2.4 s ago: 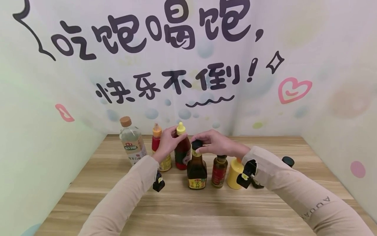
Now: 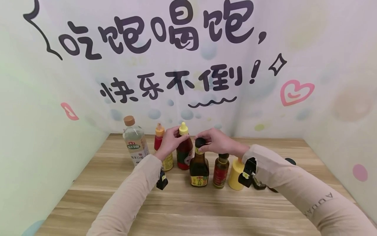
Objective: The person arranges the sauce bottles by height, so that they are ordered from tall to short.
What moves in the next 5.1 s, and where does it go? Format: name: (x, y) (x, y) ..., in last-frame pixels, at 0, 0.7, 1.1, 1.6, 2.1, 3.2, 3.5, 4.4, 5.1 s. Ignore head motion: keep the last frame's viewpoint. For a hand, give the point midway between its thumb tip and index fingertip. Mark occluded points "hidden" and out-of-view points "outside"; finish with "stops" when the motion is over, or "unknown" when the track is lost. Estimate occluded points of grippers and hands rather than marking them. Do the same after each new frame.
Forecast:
brown sauce bottle with yellow label: (199, 168) (200, 162) (204, 156) (207, 153) (206, 153) (205, 150) (206, 151) (211, 146) (211, 146)
right hand: (195, 145) (197, 138) (202, 132) (204, 130) (204, 130) (203, 130) (203, 130) (209, 125) (227, 124)

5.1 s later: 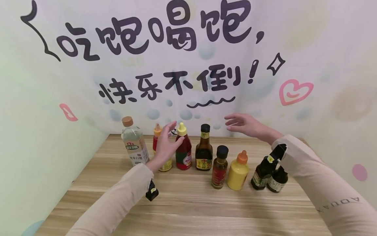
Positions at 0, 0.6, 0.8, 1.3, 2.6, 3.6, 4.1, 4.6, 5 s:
slim oil bottle with red label: (220, 168) (220, 168) (220, 168) (220, 168) (219, 168) (223, 158) (224, 154) stops
left hand: (180, 129) (202, 136) (213, 141) (227, 150) (224, 155) (230, 145) (230, 141) stops
right hand: (225, 124) (232, 137) (234, 141) (236, 149) (238, 157) stops

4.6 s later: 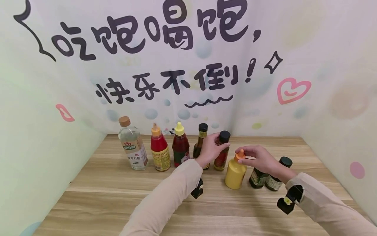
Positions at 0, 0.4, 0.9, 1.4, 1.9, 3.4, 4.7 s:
yellow squeeze bottle with orange cap: (236, 171) (235, 171) (235, 172) (235, 171) (235, 171) (239, 164) (239, 156)
right hand: (236, 156) (235, 157) (236, 157) (236, 157) (235, 157) (240, 149) (239, 142)

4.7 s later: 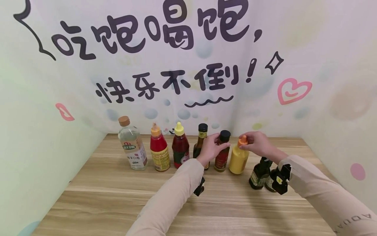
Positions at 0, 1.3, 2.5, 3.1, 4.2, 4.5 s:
left hand: (227, 141) (228, 141) (226, 138) (224, 136) (260, 149) (271, 160)
right hand: (239, 143) (240, 143) (243, 141) (253, 139) (279, 148) (283, 155)

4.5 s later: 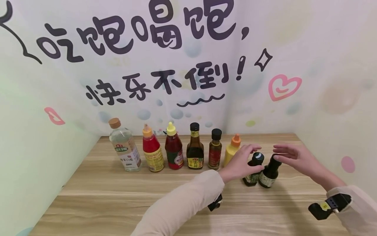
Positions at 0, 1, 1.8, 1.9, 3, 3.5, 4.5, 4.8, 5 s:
short dark bottle with green label and logo cap: (253, 170) (253, 170) (253, 170) (253, 170) (252, 159) stops
left hand: (262, 156) (261, 158) (259, 158) (259, 158) (258, 149) (257, 147) stops

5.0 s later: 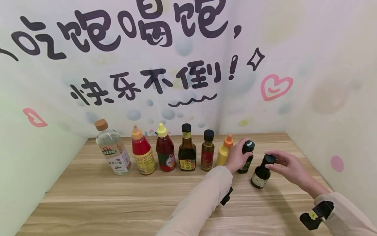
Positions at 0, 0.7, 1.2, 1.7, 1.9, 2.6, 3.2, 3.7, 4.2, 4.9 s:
short dark bottle with white label: (262, 173) (260, 173) (264, 165) (267, 162) (267, 159) (262, 158) stops
right hand: (265, 159) (265, 160) (269, 154) (271, 148) (269, 146) (265, 142) (263, 142) stops

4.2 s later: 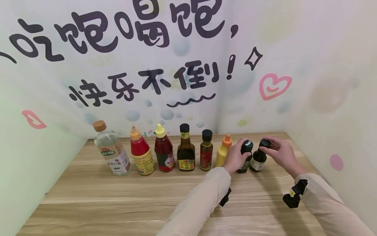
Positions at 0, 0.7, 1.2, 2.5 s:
left hand: (250, 146) (249, 145) (248, 143) (226, 153)

